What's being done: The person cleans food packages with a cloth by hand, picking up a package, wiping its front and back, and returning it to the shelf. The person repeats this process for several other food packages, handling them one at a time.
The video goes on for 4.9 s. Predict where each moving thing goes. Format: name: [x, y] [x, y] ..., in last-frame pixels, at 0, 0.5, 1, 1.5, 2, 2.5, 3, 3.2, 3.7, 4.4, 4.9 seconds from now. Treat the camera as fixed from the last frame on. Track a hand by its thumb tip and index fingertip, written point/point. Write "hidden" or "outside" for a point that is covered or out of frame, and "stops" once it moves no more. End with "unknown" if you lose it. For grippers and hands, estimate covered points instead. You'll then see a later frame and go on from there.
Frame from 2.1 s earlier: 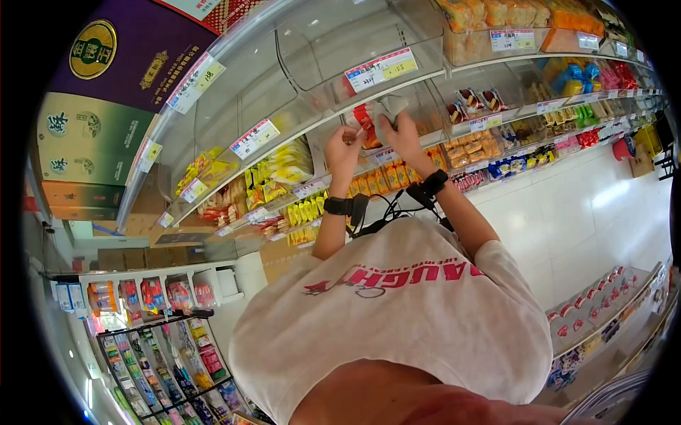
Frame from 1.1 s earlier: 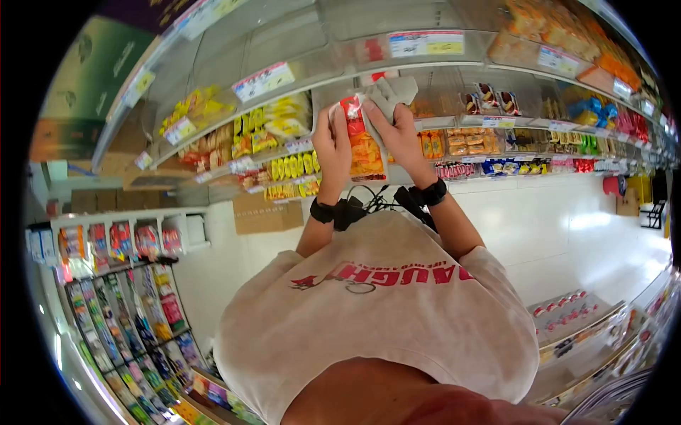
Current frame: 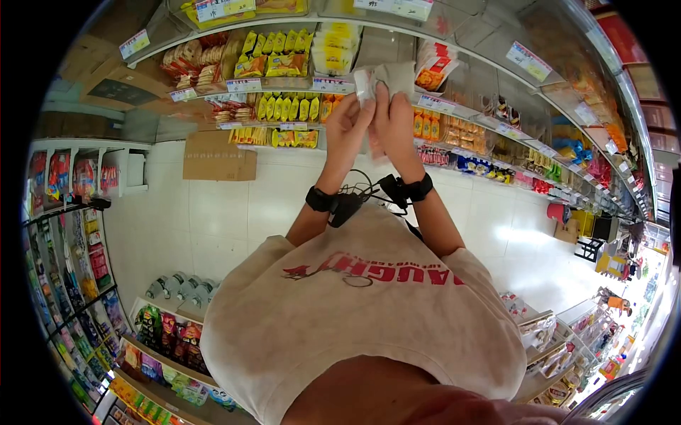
grey cloth: [396, 81] [437, 102] [481, 117] [514, 123] [482, 146] [469, 147] [486, 146] [503, 154] [504, 156] [485, 150] [479, 151]
white, red and orange snack packet: [370, 109] [402, 104] [448, 113] [466, 136] [459, 114] [453, 113] [451, 119] [472, 154] [483, 137] [465, 125] [476, 132]
left hand: [370, 101]/[374, 94] [394, 93]/[394, 99] [443, 101]/[427, 115] [466, 125]/[451, 129] [467, 121]/[463, 112] [452, 113]/[445, 124] [451, 114]/[442, 125] [473, 153]/[461, 150] [468, 135]/[464, 111] [473, 124]/[469, 117] [476, 130]/[469, 127]
right hand: [377, 93]/[383, 102] [416, 117]/[414, 121] [459, 126]/[454, 127] [484, 129]/[478, 127] [468, 148]/[480, 128] [460, 149]/[455, 136] [478, 146]/[467, 143] [498, 146]/[491, 138] [496, 146]/[495, 135] [476, 149]/[471, 139] [475, 159]/[486, 138]

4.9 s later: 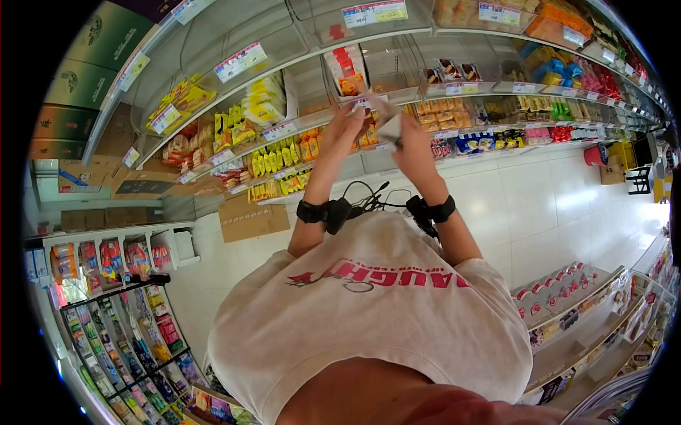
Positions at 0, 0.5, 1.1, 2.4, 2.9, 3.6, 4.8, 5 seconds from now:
grey cloth: [389, 125] [398, 130] [456, 128] [381, 120] [343, 127] [408, 74] [413, 62] [406, 70]
white, red and orange snack packet: [370, 109] [358, 101] [410, 135] [353, 118] [360, 111] [389, 61] stops
white, red and orange snack packet: [348, 71] [348, 71] [348, 71] [348, 71] [348, 71] [348, 71] [363, 65] [369, 71]
left hand: [355, 110]/[363, 109] [367, 105]/[368, 110] [429, 139]/[426, 132] [328, 116]/[335, 112] [334, 122]/[344, 114] [385, 62]/[385, 63] [366, 63]/[362, 63] [368, 64]/[367, 62]
right hand: [392, 134]/[388, 108] [383, 135]/[383, 126] [444, 119]/[441, 114] [356, 126]/[357, 122] [339, 136]/[342, 110] [402, 76]/[404, 70] [407, 50]/[401, 52] [399, 58]/[382, 60]

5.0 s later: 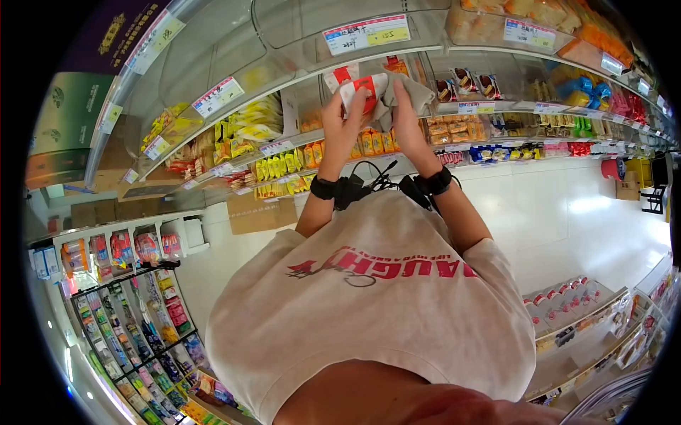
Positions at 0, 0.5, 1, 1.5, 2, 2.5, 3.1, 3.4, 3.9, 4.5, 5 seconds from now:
grey cloth: [410, 96] [351, 101] [295, 142] [297, 153] [309, 156] [363, 145] [395, 151] [402, 169] [423, 179] [440, 159] [412, 173]
white, red and orange snack packet: [365, 99] [332, 135] [288, 165] [293, 177] [294, 166] [353, 139] [362, 138] [378, 152] [373, 134] [341, 136] [378, 144]
left hand: [362, 93]/[362, 88] [320, 115]/[322, 109] [266, 148]/[272, 142] [268, 153]/[280, 152] [258, 152]/[270, 148] [330, 140]/[350, 121] [351, 151]/[371, 151] [370, 160]/[377, 149] [379, 158]/[379, 146] [346, 150]/[350, 138] [376, 159]/[372, 155]
right hand: [400, 82]/[383, 79] [337, 94]/[339, 87] [286, 158]/[289, 146] [296, 144]/[294, 139] [297, 173]/[298, 158] [363, 171]/[358, 139] [376, 164]/[379, 146] [387, 180]/[394, 174] [409, 163]/[408, 154] [445, 156]/[440, 142] [398, 173]/[395, 169]

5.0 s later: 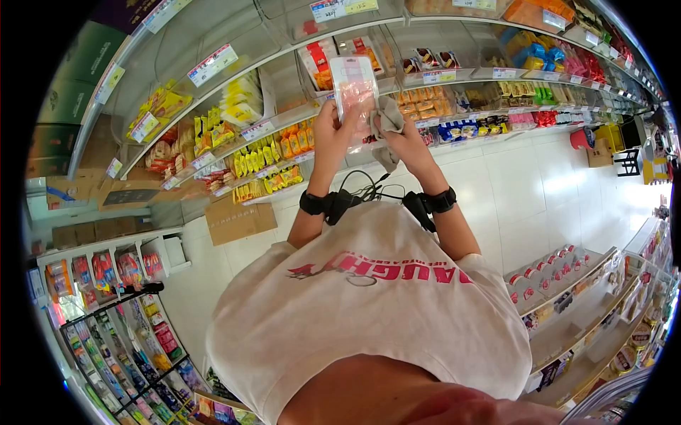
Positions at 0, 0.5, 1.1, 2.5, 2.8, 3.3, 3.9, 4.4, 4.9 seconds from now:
grey cloth: [389, 121] [427, 85] [431, 122] [409, 113] [396, 112] [331, 133] [357, 94] [344, 106] [370, 61]
white, red and orange snack packet: [356, 100] [377, 110] [384, 100] [351, 97] [375, 135] [340, 167] [332, 143] [348, 85] [359, 62]
left hand: [357, 107]/[353, 106] [382, 122]/[380, 110] [400, 116]/[386, 105] [353, 109]/[358, 118] [368, 136]/[367, 136] [314, 157]/[314, 162] [294, 144]/[300, 150] [330, 86]/[340, 84] [351, 48]/[344, 41]
right hand: [377, 121]/[374, 121] [417, 77]/[418, 73] [421, 118]/[422, 109] [404, 105]/[403, 102] [380, 109]/[383, 95] [333, 151]/[325, 135] [333, 101]/[338, 89] [350, 118]/[339, 88] [372, 74]/[370, 52]

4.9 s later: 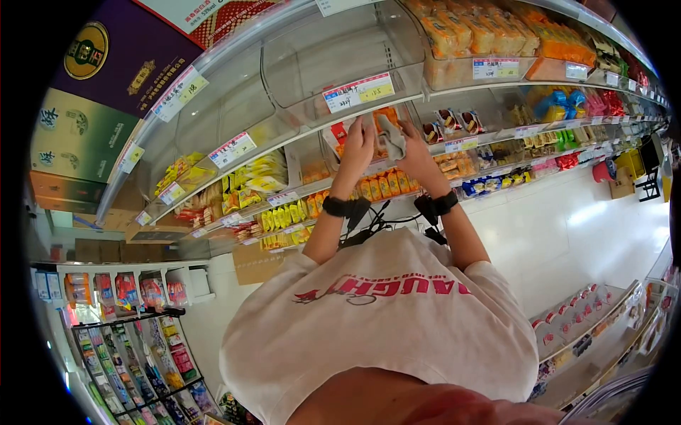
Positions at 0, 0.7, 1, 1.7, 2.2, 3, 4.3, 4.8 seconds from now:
grey cloth: [390, 138] [366, 140] [391, 144] [369, 150] [318, 187] [326, 220] [391, 207] [405, 217]
white, red and orange snack packet: [339, 138] [339, 138] [348, 147] [333, 185] [320, 215] [314, 189] [356, 185] [360, 180]
left hand: [370, 124]/[364, 114] [336, 150]/[326, 141] [345, 146]/[339, 140] [314, 168]/[316, 165] [306, 199]/[305, 191] [302, 195]/[316, 191] [340, 184]/[352, 179] [351, 185]/[356, 171]
right hand: [392, 152]/[390, 128] [353, 143]/[353, 136] [397, 125]/[390, 126] [362, 145]/[360, 137] [308, 184]/[313, 179] [327, 224]/[327, 211] [379, 207]/[382, 202] [392, 217]/[390, 206]

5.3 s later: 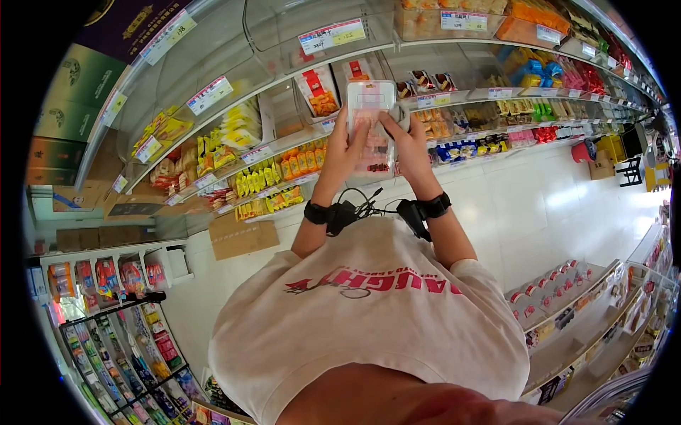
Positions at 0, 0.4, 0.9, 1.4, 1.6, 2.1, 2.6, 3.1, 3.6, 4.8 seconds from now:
grey cloth: [400, 119] [412, 119] [379, 116] [412, 142] [434, 126] [407, 133] [387, 138] [371, 156] [340, 157] [354, 92]
white, red and orange snack packet: [372, 127] [382, 132] [367, 129] [387, 142] [390, 145] [378, 133] [343, 112] [345, 127] [310, 136] [356, 77]
left hand: [368, 122]/[361, 102] [379, 131]/[365, 104] [366, 120]/[389, 128] [385, 130]/[387, 137] [384, 133]/[377, 149] [361, 120]/[364, 143] [324, 112]/[342, 113] [339, 128]/[346, 137] [305, 135]/[312, 134] [343, 88]/[350, 84]
right hand: [386, 113]/[384, 117] [399, 111]/[401, 101] [374, 130]/[389, 103] [410, 116]/[403, 118] [443, 104]/[436, 101] [400, 125]/[399, 126] [367, 159]/[364, 138] [365, 142]/[365, 143] [328, 146]/[332, 148] [358, 102]/[355, 81]

